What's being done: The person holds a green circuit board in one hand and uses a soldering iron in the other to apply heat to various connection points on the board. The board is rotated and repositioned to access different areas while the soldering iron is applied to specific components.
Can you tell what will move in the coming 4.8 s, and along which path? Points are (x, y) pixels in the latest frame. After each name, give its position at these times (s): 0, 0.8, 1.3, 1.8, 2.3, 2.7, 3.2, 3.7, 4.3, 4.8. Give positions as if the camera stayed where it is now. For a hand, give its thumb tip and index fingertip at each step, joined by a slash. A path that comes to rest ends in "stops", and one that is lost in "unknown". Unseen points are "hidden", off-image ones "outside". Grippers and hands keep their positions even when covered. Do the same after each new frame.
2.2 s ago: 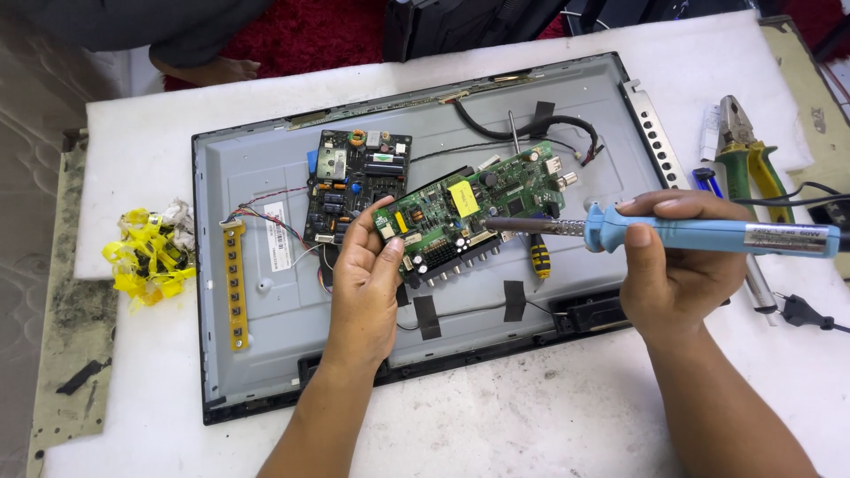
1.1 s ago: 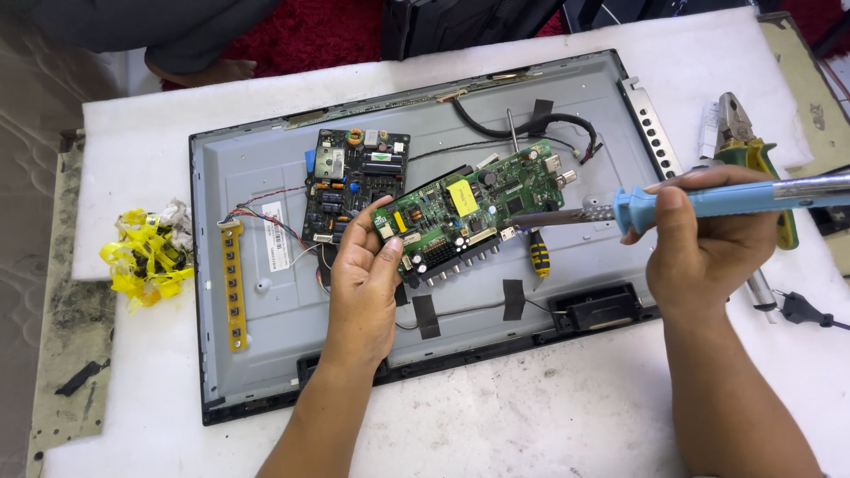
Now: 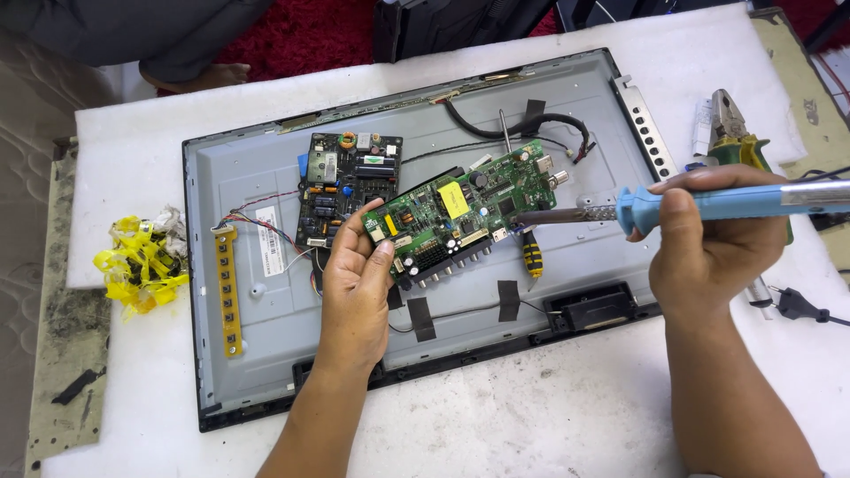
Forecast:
light blue soldering iron: (691, 206) (705, 202) (695, 202) (704, 196) (706, 196) (714, 197) (700, 205) (706, 218) (708, 218) (713, 222)
right hand: (676, 182)/(697, 179) (700, 182)/(727, 176) (687, 182)/(705, 176) (691, 176)/(713, 170) (692, 175)/(715, 170) (707, 179)/(733, 174) (693, 184)/(718, 179) (691, 198)/(727, 191) (692, 197)/(730, 188) (703, 204)/(739, 195)

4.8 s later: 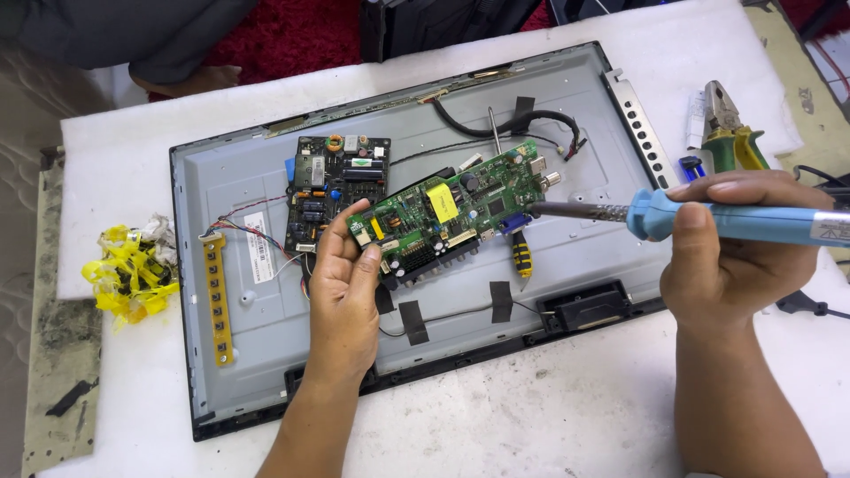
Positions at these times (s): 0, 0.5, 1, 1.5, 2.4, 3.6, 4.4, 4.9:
green circuit board: (449, 211) (458, 212) (459, 213) (457, 212) (449, 212) (456, 211) (465, 211) (477, 213)
light blue soldering iron: (704, 219) (692, 226) (693, 223) (709, 214) (712, 195) (709, 222) (698, 247) (732, 249)
left hand: (375, 249)/(366, 201) (382, 252)/(374, 204) (384, 253)/(375, 204) (383, 251)/(373, 203) (375, 251)/(367, 203) (383, 252)/(375, 206) (390, 253)/(381, 209) (403, 259)/(396, 217)
right hand: (693, 201)/(730, 191) (680, 207)/(715, 195) (687, 203)/(723, 190) (697, 194)/(735, 184) (699, 172)/(726, 165) (688, 210)/(728, 201) (679, 236)/(720, 225) (732, 249)/(768, 230)

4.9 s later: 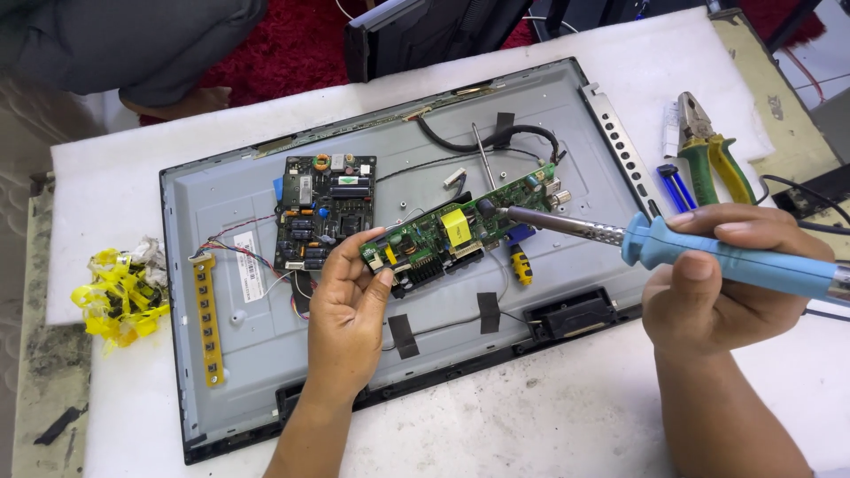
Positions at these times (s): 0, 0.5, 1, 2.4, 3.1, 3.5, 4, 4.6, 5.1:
green circuit board: (461, 227) (466, 231) (412, 200) (461, 230) stops
light blue soldering iron: (699, 255) (678, 263) (748, 200) (656, 172) (635, 173) (640, 167) (649, 163) (660, 156) (659, 158)
left hand: (390, 274)/(382, 233) (393, 276)/(387, 234) (351, 271)/(330, 232) (436, 294)/(448, 285) stops
right hand: (698, 256)/(732, 236) (676, 266)/(706, 246) (798, 206)/(802, 175) (650, 157)/(654, 156) (631, 162)/(635, 156) (636, 156)/(638, 151) (647, 151)/(651, 147) (660, 142)/(666, 139) (662, 144)/(670, 140)

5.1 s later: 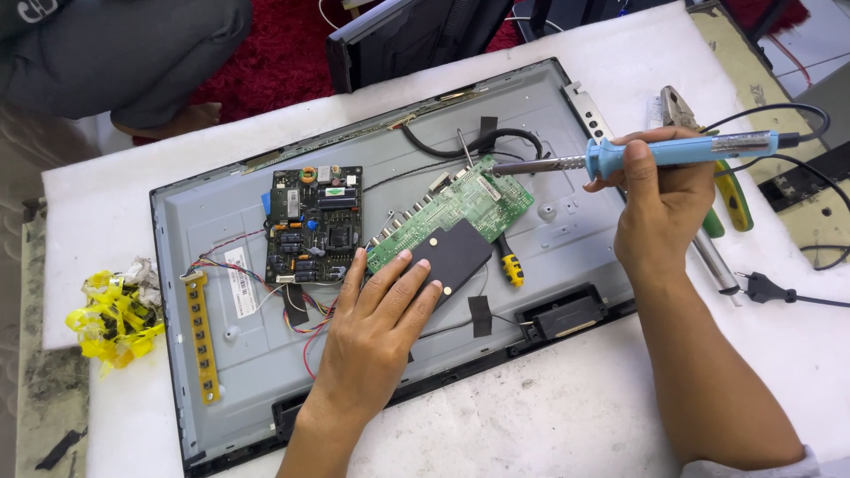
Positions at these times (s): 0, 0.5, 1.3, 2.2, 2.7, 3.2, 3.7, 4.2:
light blue soldering iron: (639, 155) (665, 152) (597, 202) (561, 229) (566, 223) (574, 229) (563, 237) (592, 202)
left hand: (421, 300)/(437, 287) (421, 298)/(436, 287) (406, 289)/(433, 285) (415, 289)/(431, 287) stops
right hand: (641, 142)/(649, 137) (663, 134)/(674, 134) (595, 196)/(599, 182) (555, 229)/(561, 210) (560, 223)/(568, 204) (566, 229)/(576, 209) (559, 232)/(568, 214) (582, 199)/(595, 185)

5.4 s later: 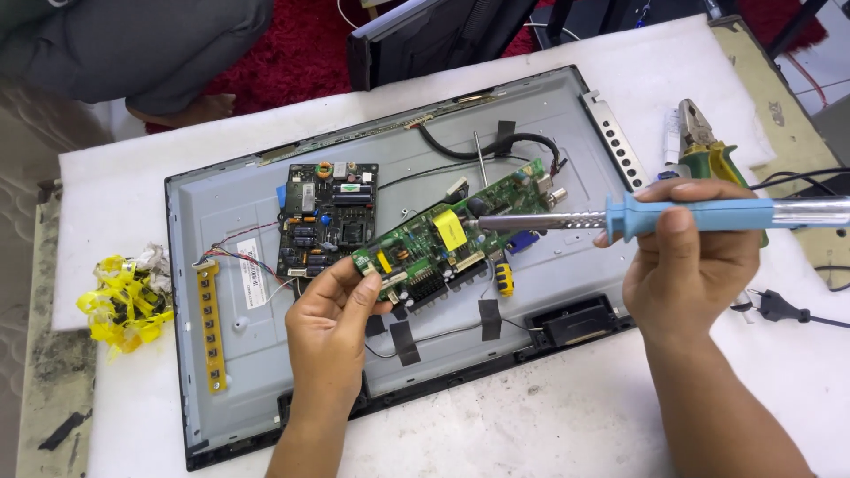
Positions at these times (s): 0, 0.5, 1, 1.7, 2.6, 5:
green circuit board: (456, 235) (456, 237) (455, 238) (454, 238) (454, 239) (457, 254)
light blue soldering iron: (671, 216) (660, 204) (653, 203) (654, 207) (661, 200) (589, 325)
left hand: (371, 279)/(372, 261) (384, 278)/(384, 263) (382, 277)/(382, 259) (381, 276)/(382, 257) (383, 277)/(383, 258) (495, 375)/(469, 327)
right hand: (679, 209)/(682, 195) (658, 189)/(668, 181) (654, 190)/(664, 181) (649, 191)/(660, 184) (661, 181)/(673, 174) (572, 334)/(595, 305)

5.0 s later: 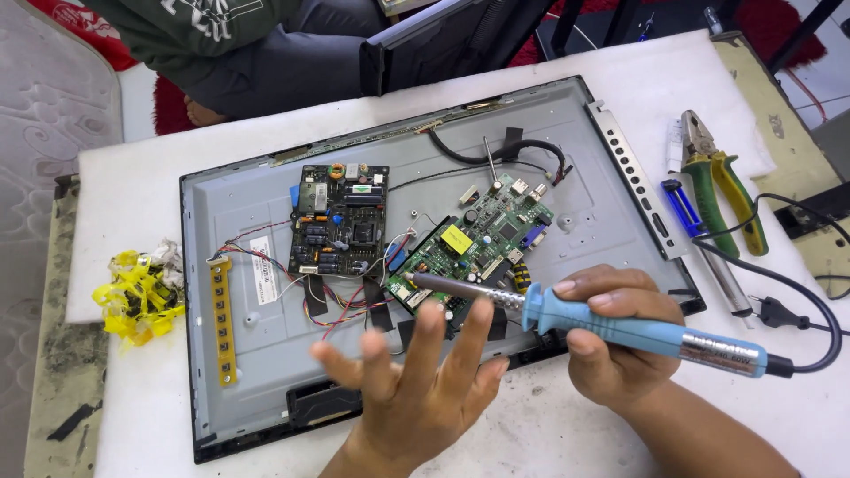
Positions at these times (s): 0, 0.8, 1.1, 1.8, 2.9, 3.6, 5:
green circuit board: (467, 252) (468, 253) (471, 249) (463, 241) (460, 230) stops
light blue soldering iron: (595, 323) (686, 180) (657, 186) (648, 200) (683, 197) (667, 198) (645, 222)
left hand: (502, 371)/(478, 322) (464, 344)/(391, 237) (460, 337)/(396, 242) (427, 300)/(377, 248) (412, 288)/(375, 241) (418, 290)/(381, 242) (418, 289)/(381, 245)
right hand: (579, 331)/(601, 304) (688, 164)/(692, 165) (656, 170)/(662, 169) (640, 187)/(645, 183) (685, 181)/(689, 178) (663, 185)/(669, 180) (644, 209)/(648, 201)

